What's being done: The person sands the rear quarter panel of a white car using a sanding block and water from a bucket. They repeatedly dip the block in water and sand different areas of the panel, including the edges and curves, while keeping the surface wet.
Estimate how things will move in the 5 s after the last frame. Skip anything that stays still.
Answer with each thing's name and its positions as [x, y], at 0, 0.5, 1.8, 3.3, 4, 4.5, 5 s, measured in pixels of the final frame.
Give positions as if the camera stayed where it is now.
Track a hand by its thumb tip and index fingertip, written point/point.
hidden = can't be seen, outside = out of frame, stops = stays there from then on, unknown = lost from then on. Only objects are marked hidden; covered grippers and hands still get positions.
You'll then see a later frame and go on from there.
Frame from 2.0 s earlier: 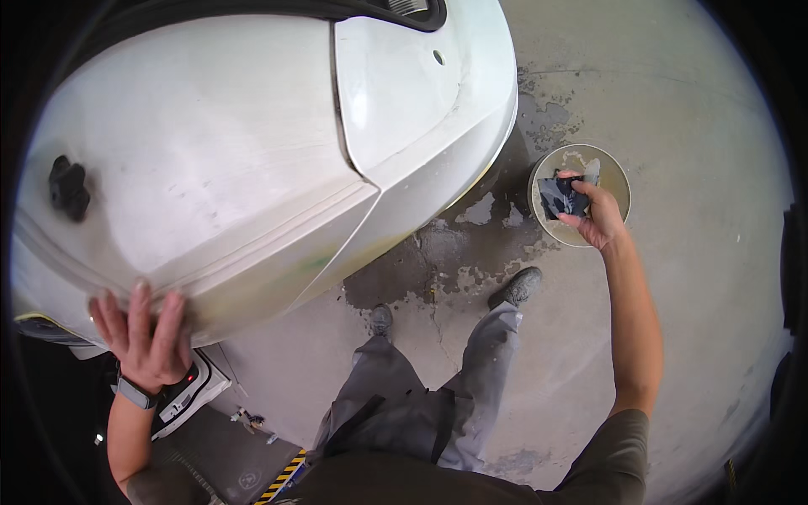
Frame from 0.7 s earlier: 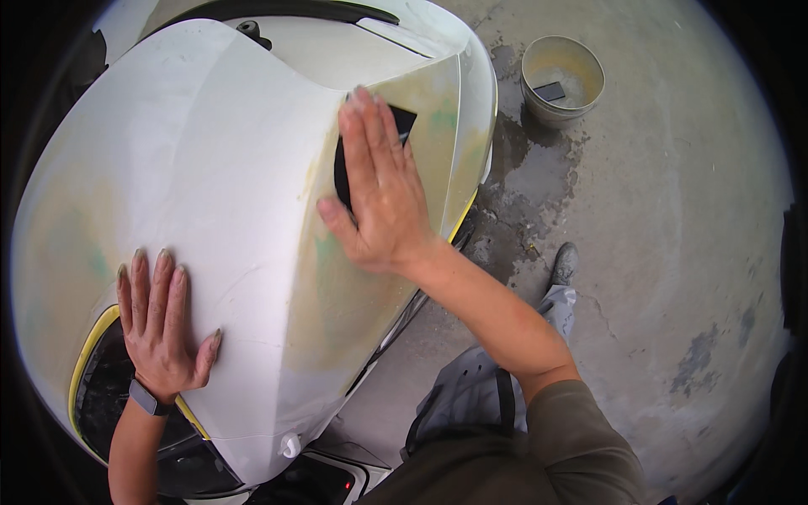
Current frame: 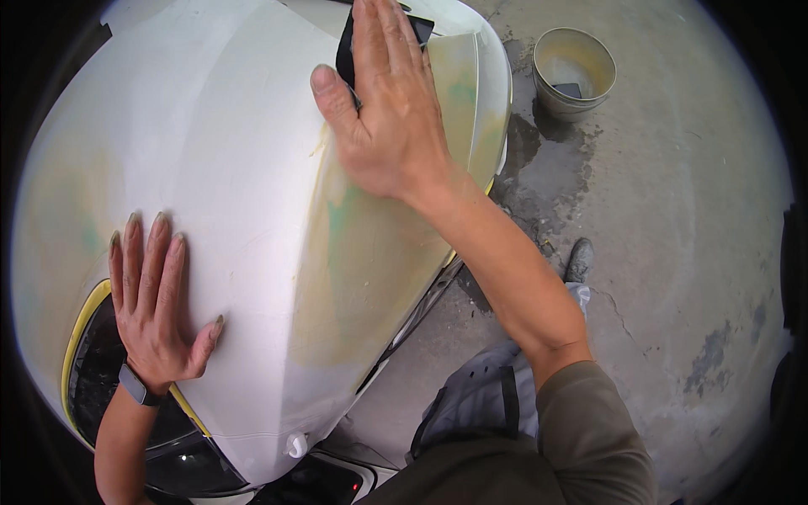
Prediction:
black sandpaper sheet with tan backing: [380, 53] [371, 212] [373, 135] [470, 32] [456, 66] [355, 118] [443, 66]
left hand: [209, 312]/[174, 234] [214, 313]/[177, 235] [217, 329]/[177, 256] [214, 362]/[178, 301] [215, 330]/[177, 248] unknown
right hand: [300, 114]/[355, 10] [288, 244]/[325, 119] [326, 197]/[354, 95] [412, 104]/[427, 35] [405, 75]/[459, 37] [299, 171]/[352, 67] [389, 80]/[448, 40]

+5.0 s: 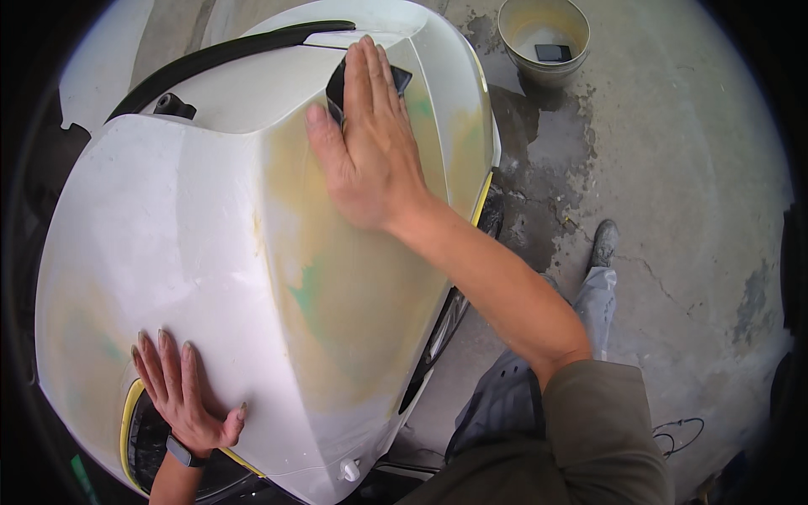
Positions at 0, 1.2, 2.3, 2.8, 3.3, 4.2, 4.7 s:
black sandpaper sheet with tan backing: [364, 91] [427, 203] [378, 71] [371, 154] [408, 90] [416, 92] [423, 187]
right hand: [305, 135]/[365, 56] [386, 209]/[430, 150] [356, 104]/[400, 60] [350, 167]/[383, 103] [374, 116]/[408, 77] [378, 109]/[420, 77] [379, 195]/[421, 129]

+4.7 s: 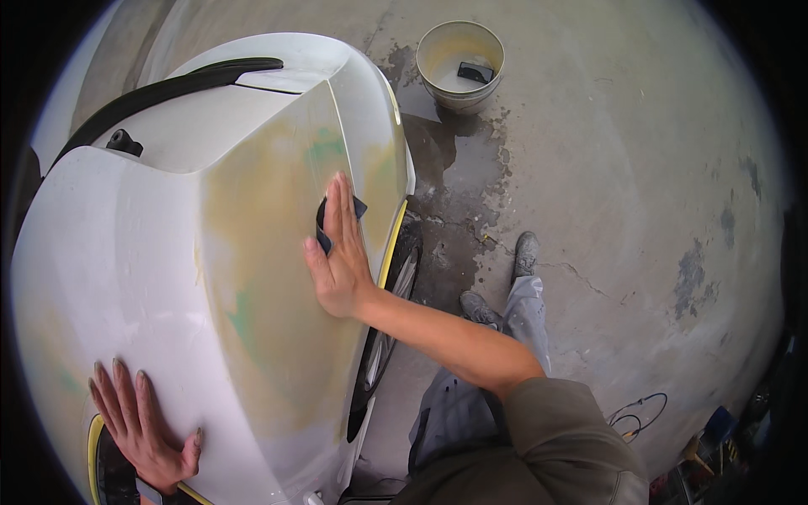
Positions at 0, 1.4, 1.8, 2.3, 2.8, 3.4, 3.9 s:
black sandpaper sheet with tan backing: [337, 221] [354, 316] [369, 266] [350, 342] [351, 357] [353, 360] [279, 273]
left hand: [185, 426]/[133, 370] [175, 425]/[118, 367] [173, 424]/[117, 364] [169, 424]/[119, 365] [164, 424]/[116, 367] [175, 427]/[120, 365] [186, 421]/[134, 362]
right hand: [299, 231]/[334, 167] [325, 334]/[355, 278] [341, 279]/[375, 242] [323, 367]/[351, 313] [328, 374]/[358, 328] [322, 378]/[347, 322] [257, 337]/[258, 248]

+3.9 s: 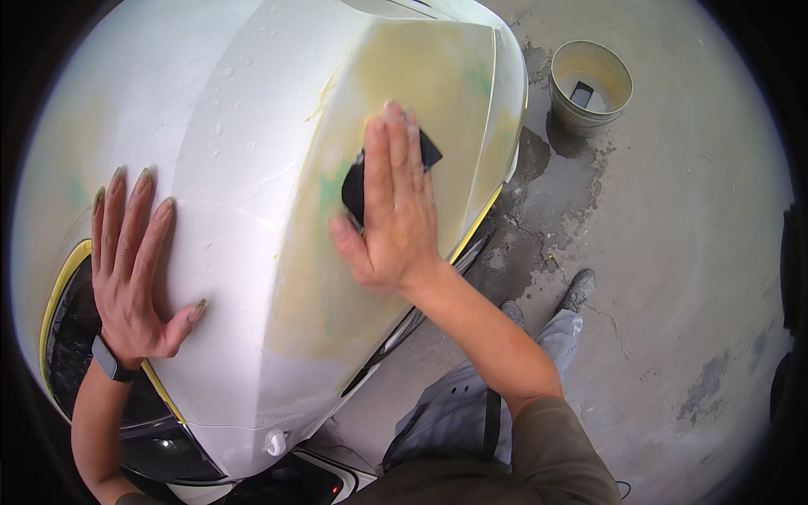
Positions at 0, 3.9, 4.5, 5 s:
black sandpaper sheet with tan backing: [385, 174] [305, 245] [326, 144] [355, 55]
left hand: [193, 292]/[167, 199] [292, 180]/[278, 258] [241, 220]/[246, 294] [335, 19]/[290, 114]
right hand: [324, 234]/[375, 139] [168, 24]/[156, 95] [162, 28]/[151, 103] [163, 26]/[153, 102]

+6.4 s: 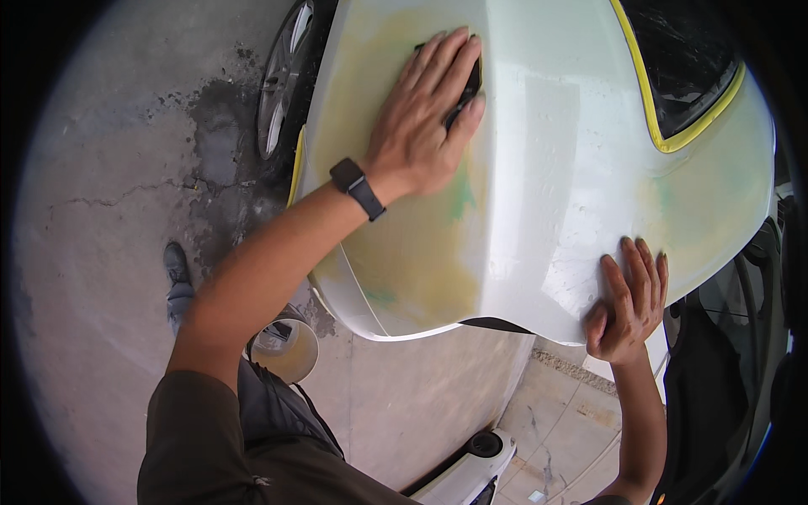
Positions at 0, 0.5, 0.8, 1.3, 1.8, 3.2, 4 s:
black sandpaper sheet with tan backing: [454, 80] [425, 69] [395, 172] [381, 77] [366, 72] [328, 176] [413, 185]
left hand: [479, 130]/[474, 63] [450, 128]/[441, 64] [419, 204]/[410, 141] [411, 122]/[389, 75] [396, 107]/[369, 63] [360, 166]/[328, 126] [450, 198]/[438, 129]
right hand: [607, 306]/[609, 256] [611, 312]/[615, 264] [611, 311]/[615, 263] [614, 311]/[621, 261] [617, 311]/[622, 262] [612, 317]/[625, 268] [609, 310]/[614, 262]

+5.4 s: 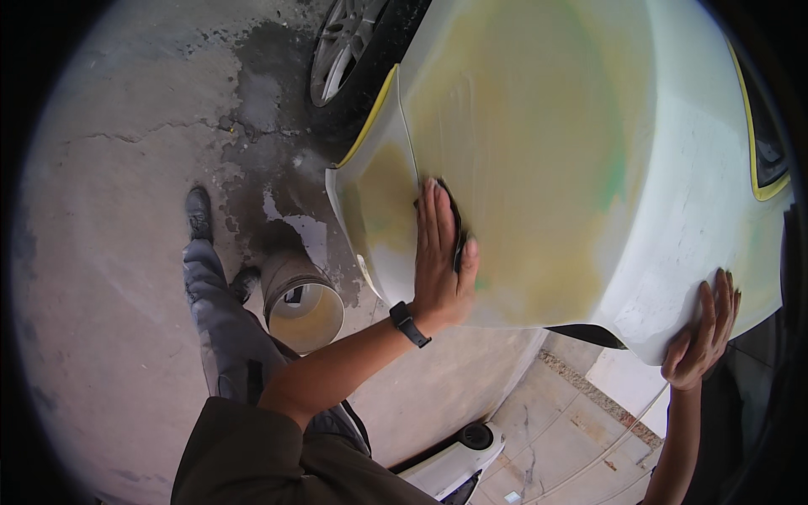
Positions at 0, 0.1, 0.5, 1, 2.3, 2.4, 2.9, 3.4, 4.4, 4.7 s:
black sandpaper sheet with tan backing: [443, 222] [433, 199] [437, 159] [519, 60] [443, 401] [417, 404] [350, 376] [314, 333] [287, 315] [288, 323]
dark rectangular sanding block: [294, 294] [294, 294] [294, 294] [294, 294] [294, 294] [294, 294] [294, 294] [294, 294] [310, 319] [295, 326]
left hand: [474, 209]/[436, 152] [467, 210]/[430, 152] [461, 191]/[428, 135] [575, 97]/[525, 34] [449, 401]/[476, 336] [427, 406]/[450, 344] [348, 365]/[338, 371] [308, 341]/[297, 317] [289, 313]/[294, 304] [298, 322]/[301, 315]
right hand: [691, 329]/[709, 280] [691, 331]/[710, 282] [691, 332]/[710, 283] [685, 335]/[701, 284] [607, 366]/[665, 361] [468, 403]/[511, 368] [365, 378]/[356, 381] [323, 338]/[317, 341] [317, 308]/[317, 294] [302, 316]/[315, 302]

